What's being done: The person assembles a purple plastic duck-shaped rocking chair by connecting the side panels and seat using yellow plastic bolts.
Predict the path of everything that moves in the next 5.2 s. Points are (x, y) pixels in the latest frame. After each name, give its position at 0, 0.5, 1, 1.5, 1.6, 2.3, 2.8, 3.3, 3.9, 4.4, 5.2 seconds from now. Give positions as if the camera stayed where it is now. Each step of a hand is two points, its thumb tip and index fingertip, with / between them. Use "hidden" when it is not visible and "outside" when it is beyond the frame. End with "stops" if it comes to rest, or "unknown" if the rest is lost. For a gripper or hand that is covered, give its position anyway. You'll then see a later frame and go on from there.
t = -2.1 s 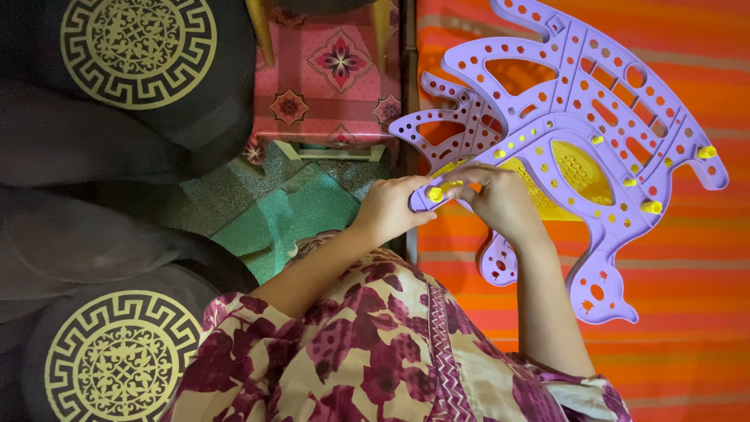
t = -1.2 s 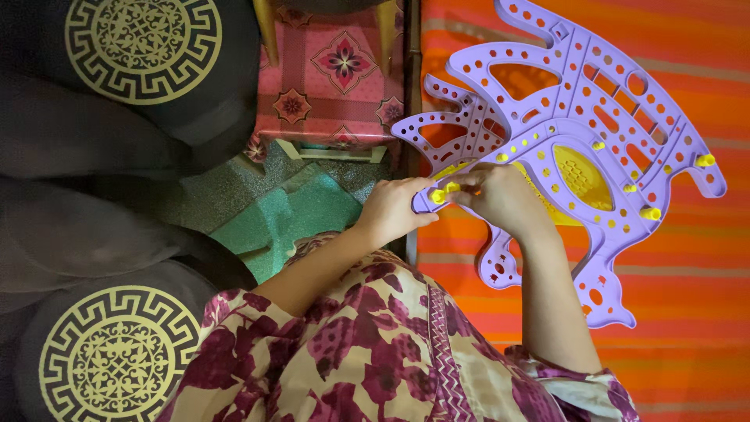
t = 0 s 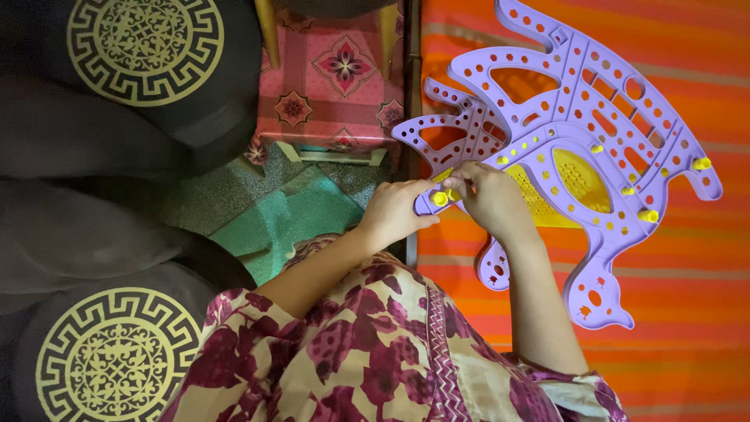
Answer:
right hand: (448, 183)/(454, 179) (450, 205)/(452, 184) (456, 203)/(448, 186) (448, 186)/(469, 203) (452, 180)/(466, 201) (454, 203)/(453, 189) (460, 206)/(450, 185) (451, 206)/(454, 179) (455, 206)/(446, 187) (456, 205)/(458, 174) (450, 198)/(450, 182)

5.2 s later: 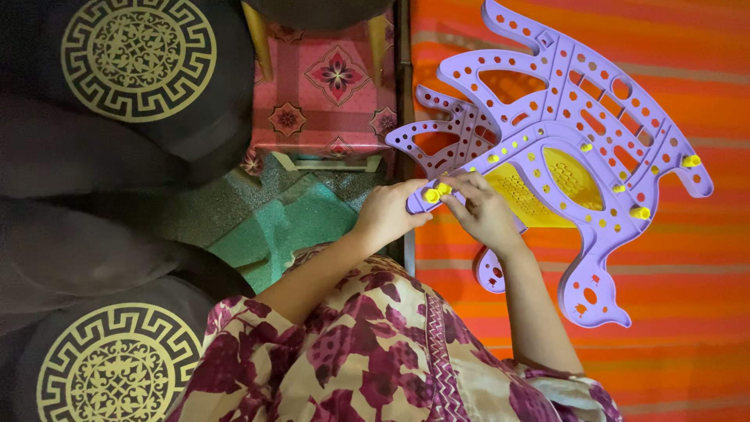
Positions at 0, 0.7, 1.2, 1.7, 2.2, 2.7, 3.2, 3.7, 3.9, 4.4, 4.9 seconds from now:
purple plastic rocking chair: (560, 150) (575, 174) (562, 163) (561, 157) (562, 151) (559, 149) (555, 145) stops
yellow plastic nut: (444, 189) (444, 159) (423, 140) (423, 143) (426, 143) (425, 144) (418, 143) hidden hidden hidden hidden
yellow plastic nut: hidden hidden hidden hidden hidden hidden (517, 150) (501, 144) (497, 137) (486, 133) (485, 135)
left hand: (429, 218)/(426, 182) (414, 181)/(432, 149) (400, 162)/(411, 137) (406, 161)/(414, 130) (408, 163)/(416, 132) (405, 162)/(411, 128) (407, 160)/(413, 128) (471, 152)/(467, 129) (472, 153)/(468, 130) stops
right hand: (444, 198)/(443, 181) (445, 170)/(448, 153) (427, 151)/(424, 130) (423, 154)/(426, 136) (424, 147)/(426, 132) (421, 150)/(427, 132) (505, 154)/(522, 143) (493, 153)/(506, 138) (494, 148)/(506, 126) (485, 141)/(483, 129) (483, 135)/(492, 133)

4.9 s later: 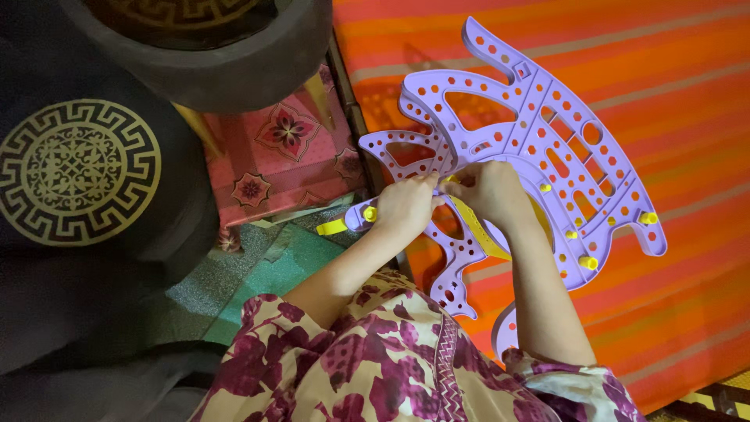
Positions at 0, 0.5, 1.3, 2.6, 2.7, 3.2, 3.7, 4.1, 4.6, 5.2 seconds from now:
purple plastic rocking chair: (514, 177) (516, 178) (516, 178) (519, 178) (518, 179) (518, 181) (517, 180) (517, 182) (517, 184) (533, 195)
right hand: (446, 187)/(453, 180) (444, 202)/(437, 183) (447, 203)/(443, 185) (450, 173)/(464, 193) (449, 175)/(466, 193) (443, 193)/(450, 187) (447, 191)/(451, 188) (459, 183)/(465, 174) (444, 197)/(451, 184) (487, 222)/(500, 208)

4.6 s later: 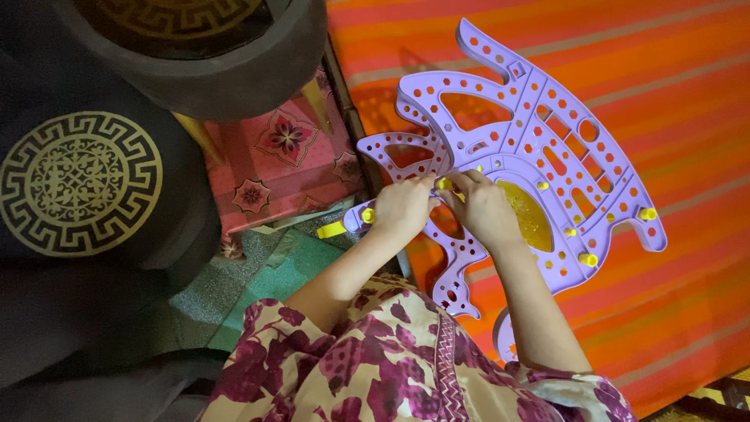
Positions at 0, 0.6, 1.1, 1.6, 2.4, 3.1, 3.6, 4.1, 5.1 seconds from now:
purple plastic rocking chair: (512, 176) (529, 187) (547, 205) (580, 234) (580, 234) (552, 218) (526, 201) (519, 197) (516, 192)
yellow plastic nut: hidden hidden (528, 394) (528, 394) (513, 385) (577, 313) (567, 243) (560, 242) (556, 239)
left hand: (438, 204)/(429, 182) (436, 204)/(429, 175) (497, 247)/(506, 221) (568, 406)/(571, 395) (575, 411)/(578, 402) (529, 284)/(536, 263) (522, 273)/(538, 232) stops
right hand: (441, 192)/(448, 179) (484, 215)/(498, 201) (616, 412)/(620, 408) outside (509, 379)/(517, 385) (574, 317)/(577, 314) (563, 249)/(572, 236) (553, 249)/(558, 235) (561, 235)/(571, 239)

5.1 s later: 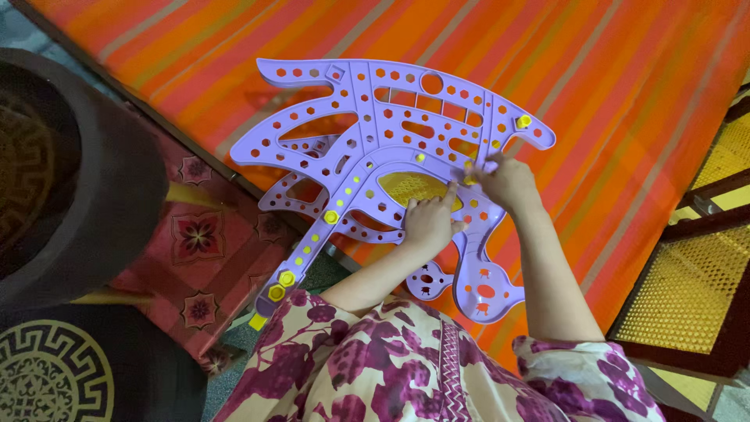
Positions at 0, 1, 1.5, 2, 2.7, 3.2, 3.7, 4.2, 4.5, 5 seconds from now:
purple plastic rocking chair: (398, 168) (401, 169) (400, 167) (400, 168) (403, 166) (405, 189) (405, 189) (405, 189) (405, 189) (426, 191)
yellow plastic nut: (470, 178) (470, 182) (471, 180) (471, 179) (487, 189) stops
yellow plastic nut: (533, 299) (533, 299) (533, 299) (533, 299) (533, 299) (533, 299) (519, 304) (522, 304) (535, 284) (553, 205)
left hand: (465, 228)/(452, 181) (466, 231)/(453, 183) (465, 230)/(453, 183) (465, 228)/(451, 182) (458, 225)/(446, 181) (555, 298)/(561, 285) (527, 315)/(532, 298) (503, 309)/(503, 291) (495, 304)/(495, 288) (481, 261)/(480, 247)
right hand: (473, 170)/(487, 165) (469, 172)/(479, 183) (468, 172)/(489, 189) (465, 186)/(470, 175) (511, 203)/(518, 184) (596, 332)/(597, 328) (509, 316)/(505, 306) (510, 313)/(514, 310) (535, 283)/(543, 289) (552, 211)/(551, 200)

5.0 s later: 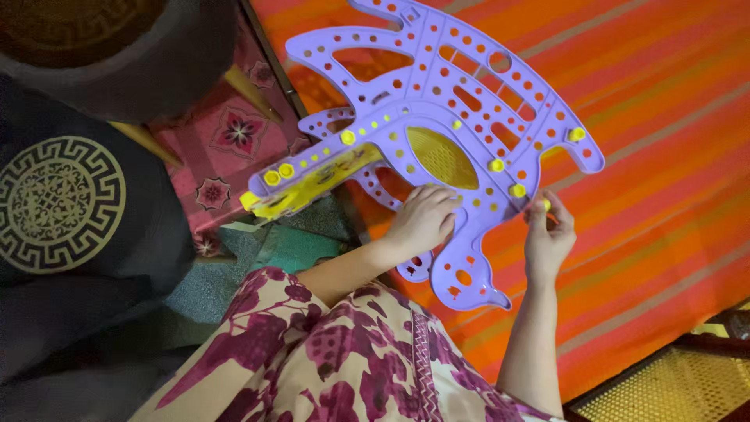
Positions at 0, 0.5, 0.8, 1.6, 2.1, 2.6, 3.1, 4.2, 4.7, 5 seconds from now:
yellow plastic nut: (545, 205) (458, 125) (450, 119) (446, 115) (452, 115) (447, 118) (444, 110) stops
left hand: (453, 217)/(458, 205) (427, 168)/(426, 146) (435, 159)/(435, 132) (434, 156)/(434, 129) (430, 150)/(431, 127) stops
right hand: (539, 204)/(544, 196) (454, 134)/(472, 119) (455, 140)/(462, 118) (455, 113)/(477, 141) (482, 127)/(475, 103) (461, 114)/(470, 133) (454, 132)/(454, 113) (445, 125)/(458, 119) (447, 128)/(458, 121) (443, 127)/(461, 129)

